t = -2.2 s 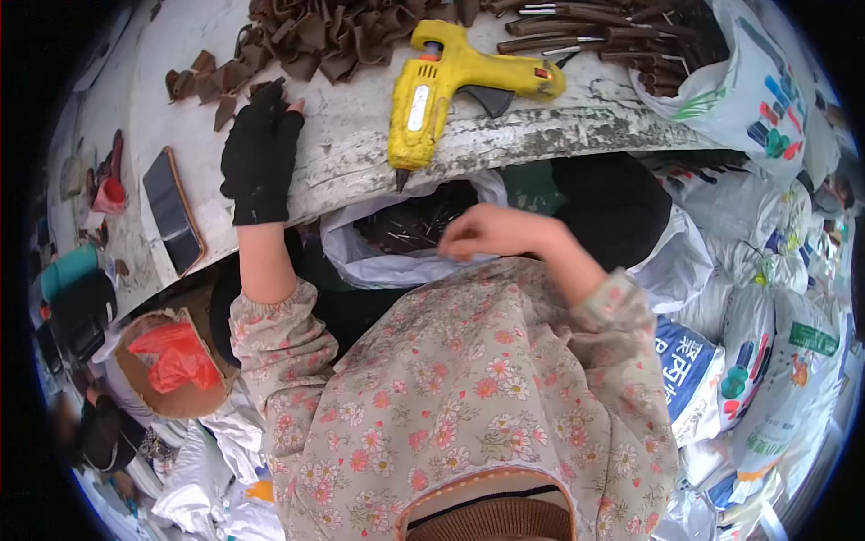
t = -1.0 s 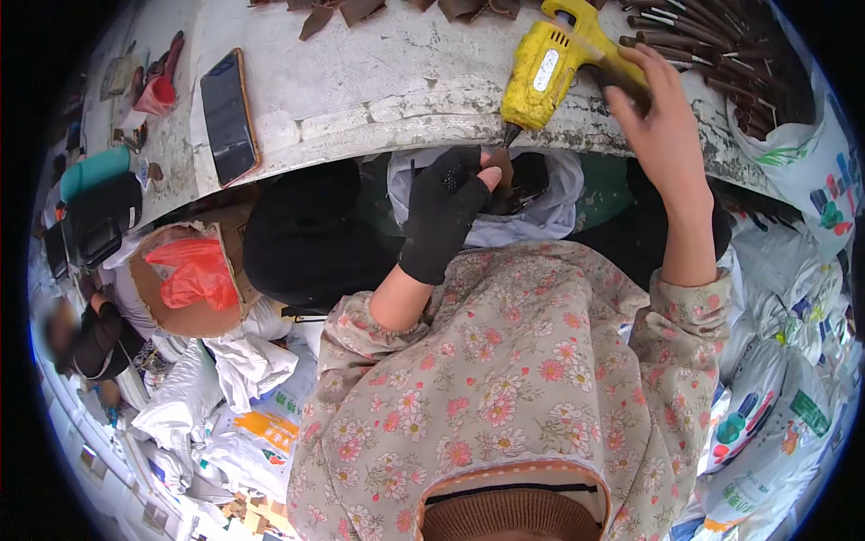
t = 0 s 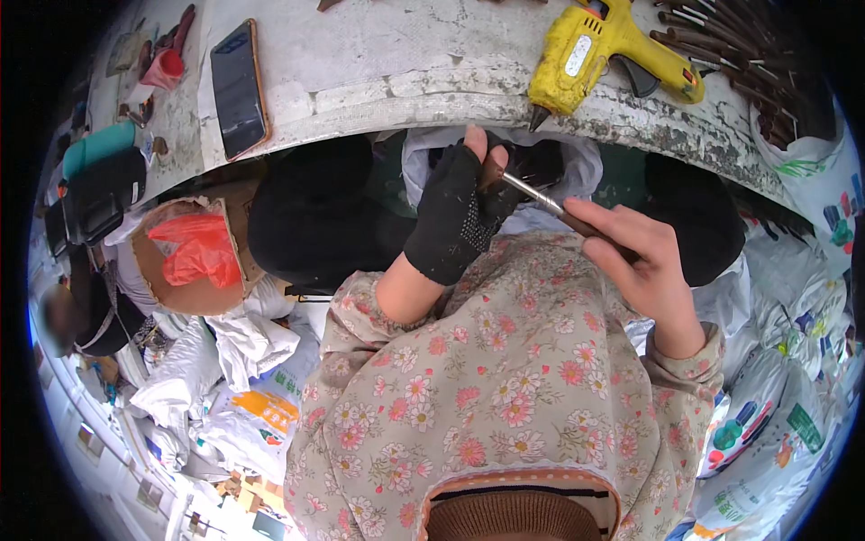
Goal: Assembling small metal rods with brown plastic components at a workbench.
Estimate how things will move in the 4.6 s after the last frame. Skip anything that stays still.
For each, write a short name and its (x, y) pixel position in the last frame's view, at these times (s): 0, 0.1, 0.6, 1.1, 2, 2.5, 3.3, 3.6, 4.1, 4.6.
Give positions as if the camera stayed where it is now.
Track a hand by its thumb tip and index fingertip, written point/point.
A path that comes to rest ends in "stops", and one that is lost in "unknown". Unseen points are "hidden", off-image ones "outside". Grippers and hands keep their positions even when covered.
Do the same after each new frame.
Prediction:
brown rod with metal tip: (570, 219) (571, 224) (572, 230) (535, 218) hidden hidden hidden hidden hidden hidden
brown rod with metal tip: hidden hidden hidden hidden hidden hidden (685, 61) (648, 51) (629, 87) (574, 217)
small brown plastic piece: (491, 173) (492, 175) (485, 202) (476, 194) hidden hidden hidden hidden hidden hidden
small brown plastic piece: hidden hidden hidden hidden hidden (395, 31) (519, 154) (525, 150) (499, 159) (491, 171)
left hand: (477, 130)/(485, 163) (479, 134)/(489, 165) (476, 157)/(490, 191) (470, 157)/(477, 176) outside (399, 45)/(386, 23) (510, 158)/(512, 148) (519, 151)/(521, 140) (487, 145)/(495, 144) (476, 127)/(490, 162)
right hand: (588, 246)/(571, 202) (591, 251)/(573, 209) (598, 250)/(572, 215) (549, 234)/(525, 204) (523, 197)/(516, 191) (714, 52)/(709, 33) (676, 78)/(688, 27) (632, 88)/(658, 35) (627, 124)/(631, 73) (596, 244)/(576, 204)

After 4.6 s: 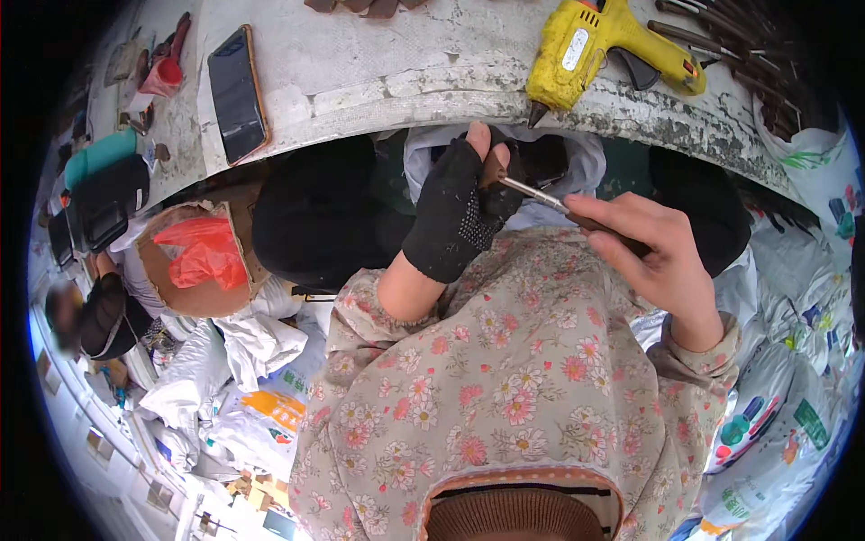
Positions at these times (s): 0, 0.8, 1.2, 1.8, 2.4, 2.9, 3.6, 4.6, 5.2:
brown rod with metal tip: (574, 214) (537, 214) (505, 177) hidden hidden hidden hidden hidden hidden
brown rod with metal tip: hidden hidden hidden (692, 43) (701, 84) (657, 55) (568, 208) (525, 198) hidden
small brown plastic piece: (491, 169) (482, 189) hidden hidden hidden hidden hidden hidden hidden
small brown plastic piece: outside outside outside (456, 93) (512, 157) (524, 145) (485, 165) (494, 194) hidden
left hand: (474, 125)/(489, 160) (481, 161)/(483, 180) (445, 86)/(430, 72) (444, 103)/(444, 78) (508, 166)/(503, 149) (518, 152)/(514, 137) (476, 131)/(489, 159) (492, 205)/(493, 194) (368, 14)/outside
right hand: (597, 241)/(576, 201) (548, 231)/(525, 198) (511, 184)/(498, 170) (719, 66)/(716, 47) (703, 68)/(706, 34) (642, 84)/(659, 30) (586, 235)/(561, 193) (527, 211)/(511, 192) (572, 200)/(555, 191)

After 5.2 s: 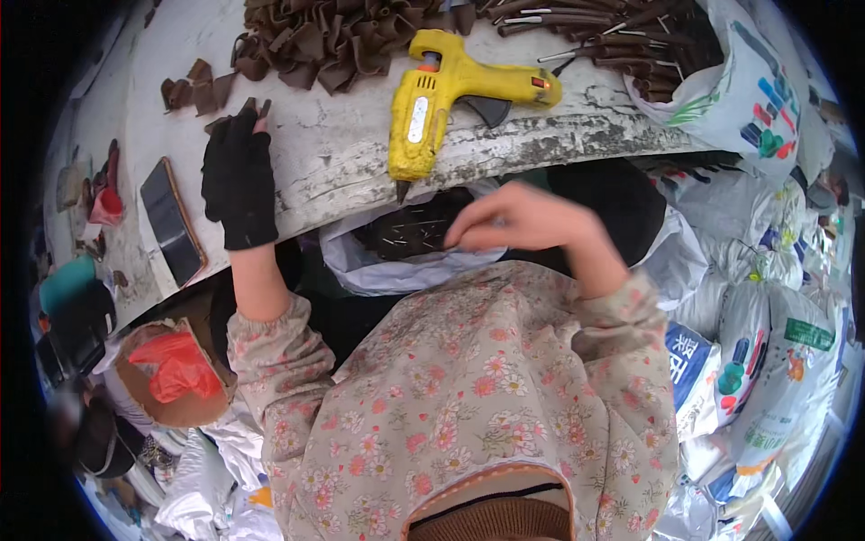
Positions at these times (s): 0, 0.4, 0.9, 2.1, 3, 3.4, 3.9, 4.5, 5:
brown rod with metal tip: hidden (607, 58) (496, 93) (462, 264) (420, 228) hidden hidden hidden hidden
brown rod with metal tip: hidden hidden hidden hidden hidden hidden (575, 18) (533, 83) (508, 89)
small brown plastic piece: (262, 111) (378, 218) (410, 217) (387, 247) hidden hidden hidden hidden hidden
small brown plastic piece: (247, 107) (247, 107) (247, 107) (247, 107) (247, 107) (249, 110) (388, 224) (405, 217) (411, 213)
left hand: (259, 125)/(250, 108) (375, 223)/(374, 210) (404, 224)/(401, 212) (377, 212)/(388, 240) (321, 169)/(306, 148) (245, 123)/(238, 107) (386, 227)/(381, 212) (405, 222)/(403, 210) (407, 218)/(405, 207)
right hand: (473, 244)/(457, 241) (605, 56)/(592, 39) (493, 118)/(511, 57) (498, 279)/(465, 254) (427, 233)/(418, 222) (456, 245)/(443, 237) (589, 33)/(577, 13) (524, 92)/(528, 47) (509, 111)/(512, 57)

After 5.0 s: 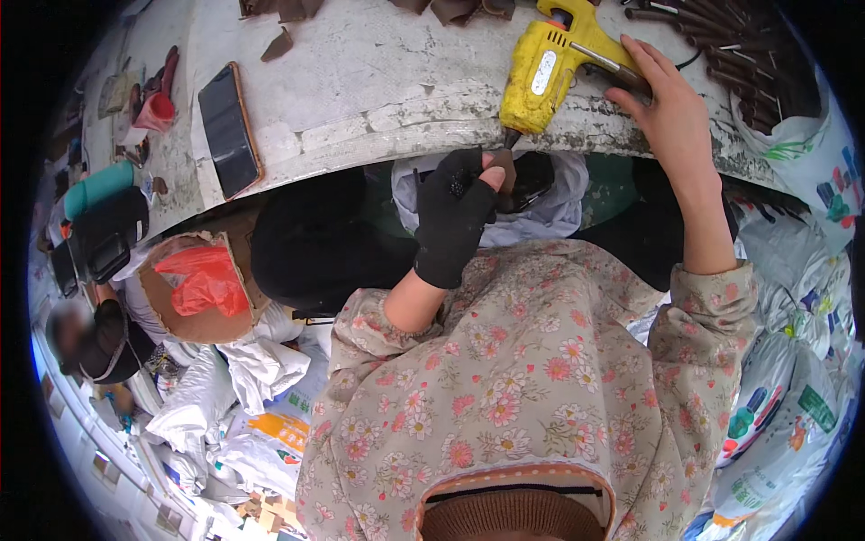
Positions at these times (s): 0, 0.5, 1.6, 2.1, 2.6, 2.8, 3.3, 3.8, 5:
brown rod with metal tip: (616, 69) (550, 224) (509, 192) hidden hidden hidden hidden hidden hidden
brown rod with metal tip: hidden hidden hidden hidden (685, 18) (693, 22) (616, 66) (597, 85) (520, 230)
small brown plastic piece: (503, 168) (467, 184) (475, 193) hidden hidden hidden hidden hidden hidden
small brown plastic piece: (277, 46) (277, 46) (277, 46) (270, 49) (417, 147) (485, 169) (500, 171) (486, 179) (475, 226)
left hand: (493, 172)/(491, 161) (462, 152)/(467, 169) (440, 185)/(444, 171) (296, 56)/(274, 34) (418, 157)/(409, 140) (470, 177)/(466, 160) (493, 174)/(493, 162) (473, 172)/(476, 165) (480, 228)/(475, 215)
right hand: (613, 90)/(626, 39) (574, 248)/(553, 203) (508, 201)/(497, 184) (518, 224)/(510, 217) (706, 34)/(696, 16) (699, 30)/(700, 17) (602, 94)/(627, 39) (596, 120)/(599, 70) (527, 244)/(510, 217)

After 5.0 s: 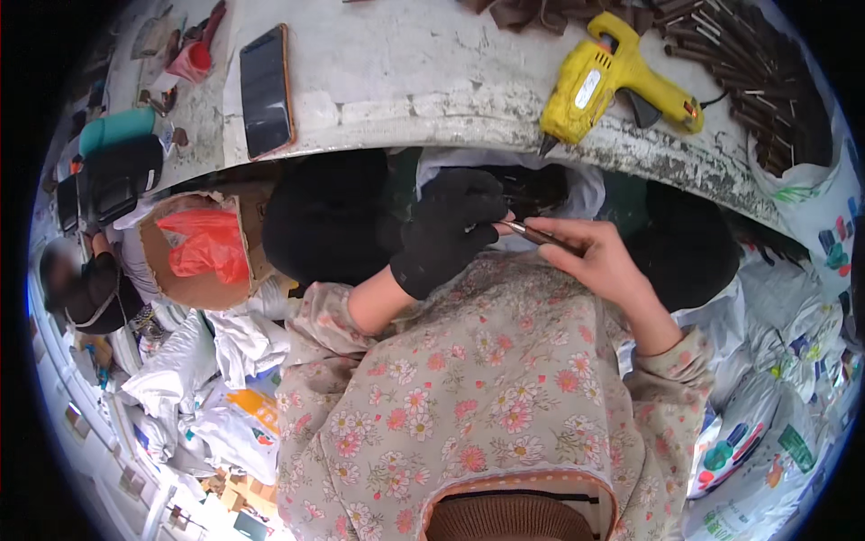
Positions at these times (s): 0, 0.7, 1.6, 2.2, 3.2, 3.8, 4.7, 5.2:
brown rod with metal tip: hidden hidden hidden hidden (682, 112) (653, 97) (566, 239) (537, 240)
small brown plastic piece: hidden hidden (473, 150) (488, 170) (525, 180) (528, 174) (506, 208) (502, 232)
left hand: (505, 227)/(503, 213) outside (470, 163)/(486, 155) (484, 174)/(496, 166) (521, 184)/(520, 172) (520, 174)/(521, 168) (510, 178)/(504, 196) (496, 223)/(492, 210)
right hand: (546, 250)/(533, 222) (591, 225)/(579, 216) (708, 54)/(713, 51) (777, 98)/(772, 89) (665, 114)/(682, 78) (649, 123)/(665, 76) (588, 269)/(562, 235) (539, 252)/(523, 227)

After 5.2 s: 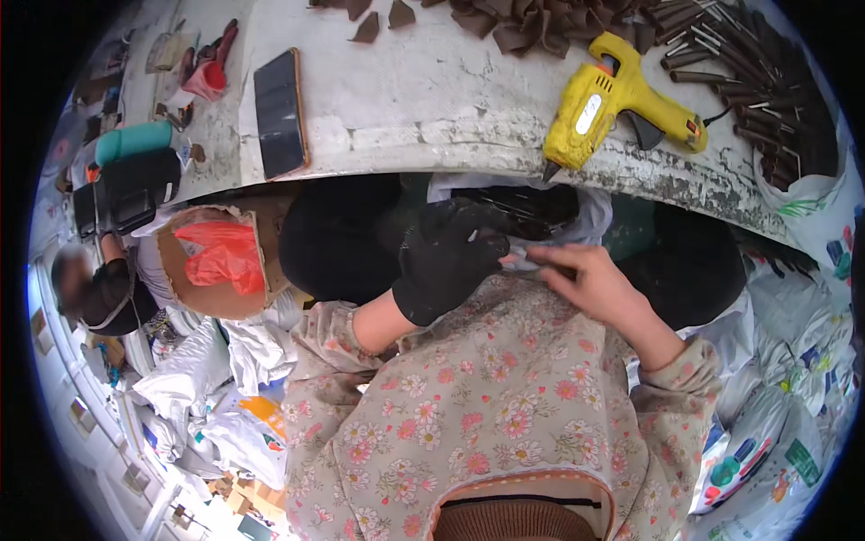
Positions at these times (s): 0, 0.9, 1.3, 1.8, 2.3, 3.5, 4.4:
brown rod with metal tip: hidden (706, 68) (744, 106) (662, 113) (654, 115) (542, 255) hidden
small brown plastic piece: (366, 28) (470, 152) (529, 205) (539, 195) (532, 197) (510, 246) hidden
small brown plastic piece: (401, 15) (401, 15) (401, 15) (401, 15) (401, 15) (401, 15) (444, 139)
left hand: (501, 245)/(498, 233) (459, 159)/(456, 132) (519, 210)/(520, 196) (530, 200)/(533, 189) (518, 194)/(520, 188) (503, 245)/(501, 236) (452, 148)/(447, 129)
right hand: (545, 271)/(530, 247) (714, 84)/(719, 72) (779, 142)/(741, 87) (652, 137)/(681, 90) (648, 143)/(664, 98) (545, 264)/(533, 239) (728, 78)/(742, 80)

